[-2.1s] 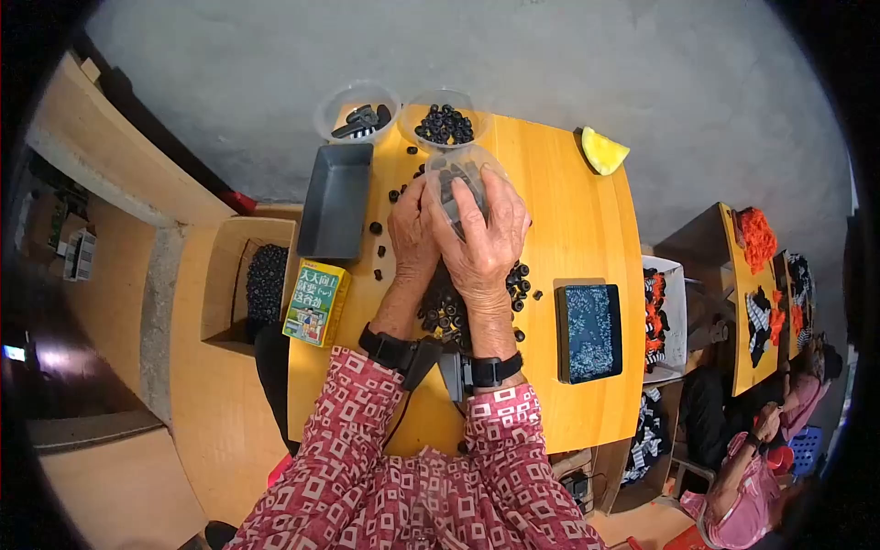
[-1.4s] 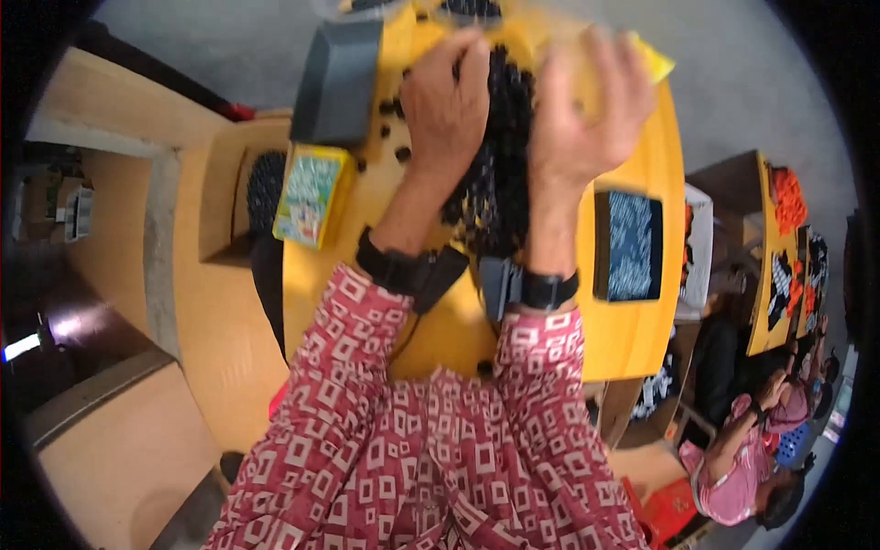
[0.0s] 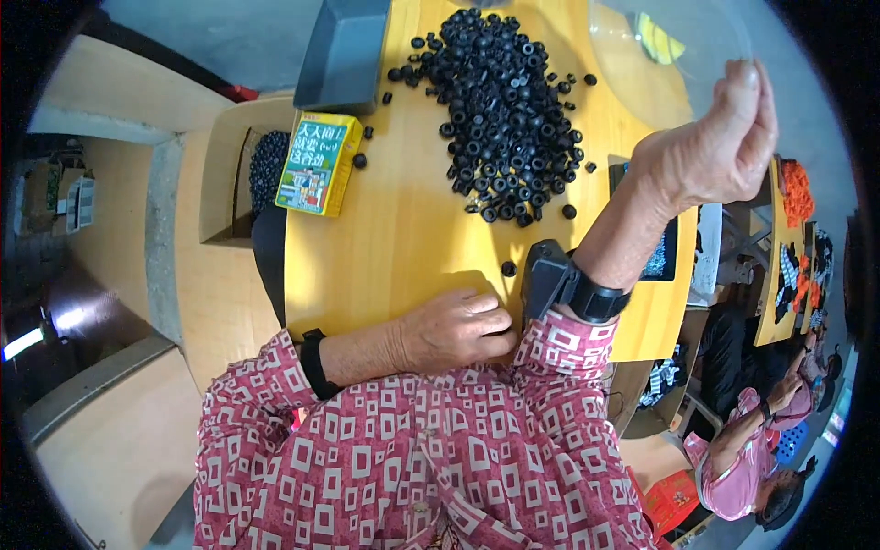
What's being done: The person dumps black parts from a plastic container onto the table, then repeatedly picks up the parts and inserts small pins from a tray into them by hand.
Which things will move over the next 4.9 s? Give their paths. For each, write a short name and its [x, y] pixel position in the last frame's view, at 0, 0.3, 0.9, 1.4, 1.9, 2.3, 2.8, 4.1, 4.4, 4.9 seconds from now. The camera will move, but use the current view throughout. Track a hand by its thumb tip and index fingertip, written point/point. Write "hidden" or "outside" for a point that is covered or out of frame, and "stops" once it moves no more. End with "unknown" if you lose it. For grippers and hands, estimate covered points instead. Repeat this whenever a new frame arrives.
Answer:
clear plastic container: [667, 62] [674, 60] [767, 103] [671, 100] [651, 105] [669, 104] stops
round black plastic shell: hidden hidden [507, 250] [498, 245] [502, 245] [493, 238] [480, 227] [435, 240] [457, 249] [434, 248]
left hand: [485, 351]/[505, 342] [495, 278]/[502, 264] [490, 272]/[515, 253] [468, 271]/[498, 249] [467, 275]/[496, 250] [476, 278]/[493, 255] [469, 231]/[477, 214] [439, 229]/[451, 219] [450, 236]/[462, 229] [432, 238]/[443, 227]

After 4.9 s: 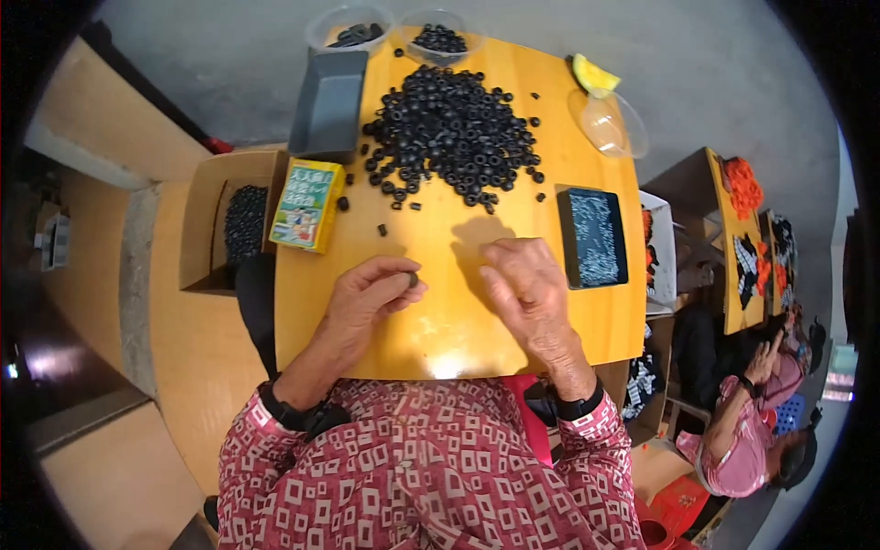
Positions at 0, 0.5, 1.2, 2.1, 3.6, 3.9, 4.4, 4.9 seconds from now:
round black plastic shell: [411, 280] [428, 278] [433, 278] [500, 286] [498, 299] [493, 293] stops
small metal spring pin: hidden hidden [598, 229] [526, 292] [514, 304] [514, 300] [506, 302] [498, 297]
left hand: [405, 277]/[415, 266] [421, 277]/[430, 268] [427, 275]/[435, 267] [494, 281]/[502, 275] [486, 313]/[503, 289] [483, 307]/[496, 284] stops
right hand: [494, 269]/[493, 253] [596, 236]/[602, 222] [599, 233]/[597, 226] [526, 300]/[535, 290] [508, 310]/[521, 298] [507, 306]/[518, 295] [503, 308]/[513, 297] [498, 309]/[506, 295]

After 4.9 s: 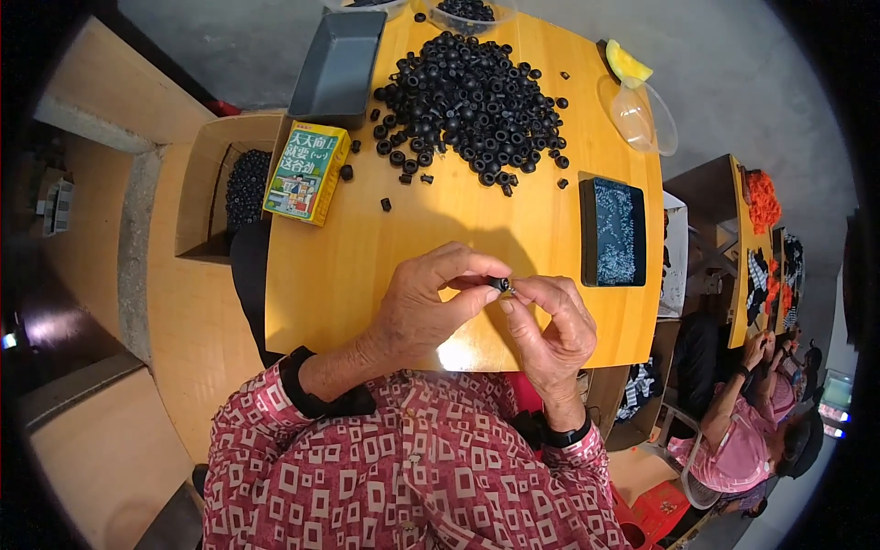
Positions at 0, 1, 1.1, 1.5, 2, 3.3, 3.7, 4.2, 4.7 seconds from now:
round black plastic shell: [499, 285] [488, 290] [487, 289] [459, 302] [396, 291] [437, 260] [447, 267] [455, 269] [460, 270]
small metal spring pin: [509, 287] [492, 290] [491, 289] [463, 303] [401, 292] hidden hidden hidden hidden
small black plastic plug: [385, 203] [385, 203] [385, 203] [385, 203] hidden [445, 274] [453, 285] [457, 291] [466, 289]
left hand: [484, 296]/[502, 274] [475, 300]/[487, 282] [476, 300]/[488, 281] [452, 312]/[463, 293] [391, 303]/[396, 283] [435, 275]/[434, 248] [443, 282]/[446, 256] [449, 283]/[456, 258] [453, 281]/[459, 258]
right hand: [507, 300]/[517, 286] [512, 302]/[518, 284] [519, 298]/[525, 280] [492, 263]/[491, 249] [397, 208]/[398, 199] [450, 282]/[456, 264] [459, 291]/[463, 277] [461, 296]/[466, 283] [467, 292]/[475, 280]

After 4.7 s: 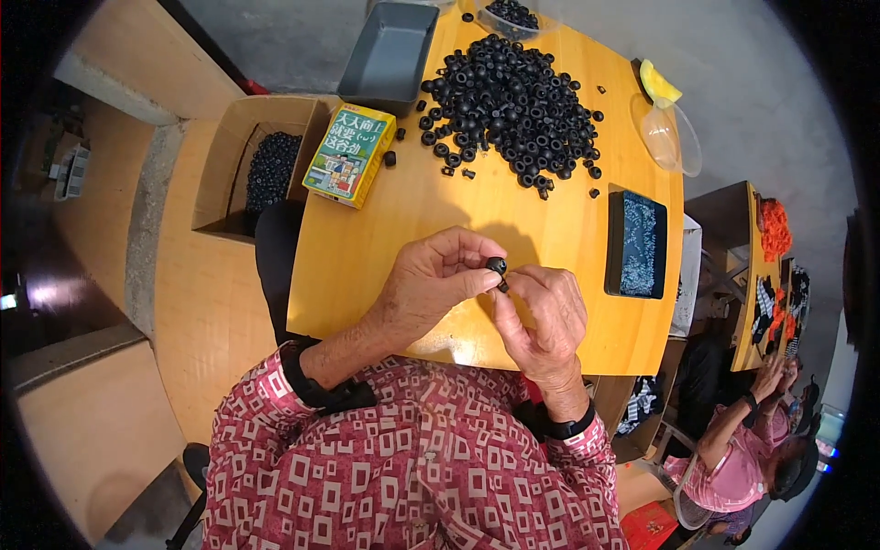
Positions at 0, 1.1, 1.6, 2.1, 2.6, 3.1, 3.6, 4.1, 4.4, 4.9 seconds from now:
round black plastic shell: [495, 267] [502, 284] [498, 285] [489, 282] [489, 285] [494, 293] [502, 293] [507, 282] stops
left hand: [488, 277]/[495, 255] [492, 293]/[504, 273] [489, 293]/[500, 275] [483, 286]/[493, 272] [483, 282]/[491, 274] [486, 293]/[495, 287] [495, 301]/[506, 295] [500, 289]/[508, 282] [505, 293]/[512, 285] [501, 279]/[508, 281]
right hand: [500, 290]/[512, 278] [513, 299]/[526, 281] [509, 298]/[519, 281] [497, 295]/[505, 275] [493, 298]/[502, 277] [487, 309]/[503, 281] [493, 306]/[510, 282] [500, 293]/[521, 263] [506, 294]/[524, 268] [502, 287]/[523, 265]

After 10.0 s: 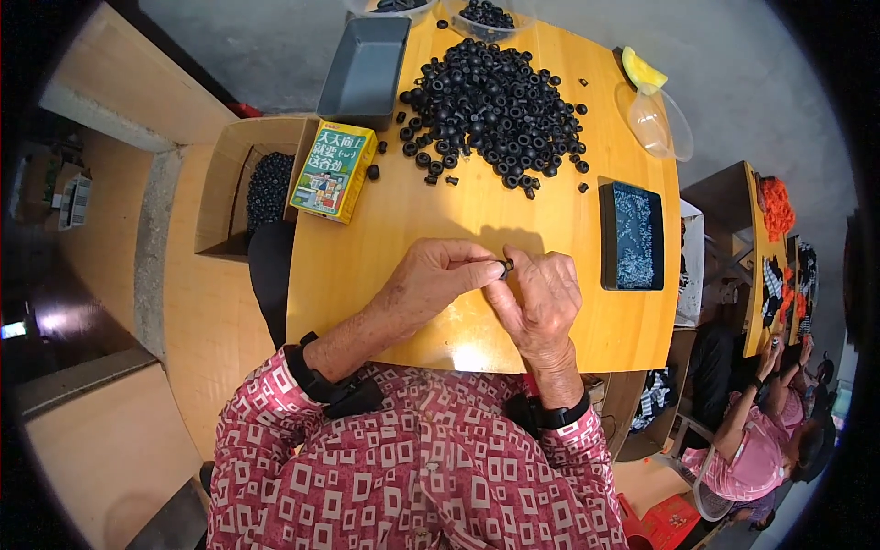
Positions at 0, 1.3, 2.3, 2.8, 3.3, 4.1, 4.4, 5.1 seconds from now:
left hand: [491, 271]/[497, 271] [500, 254]/[508, 260] [495, 256]/[503, 256] [496, 260]/[503, 258] [490, 269]/[497, 264] [491, 245]/[502, 251] [495, 261]/[503, 259] [495, 264]/[502, 260]

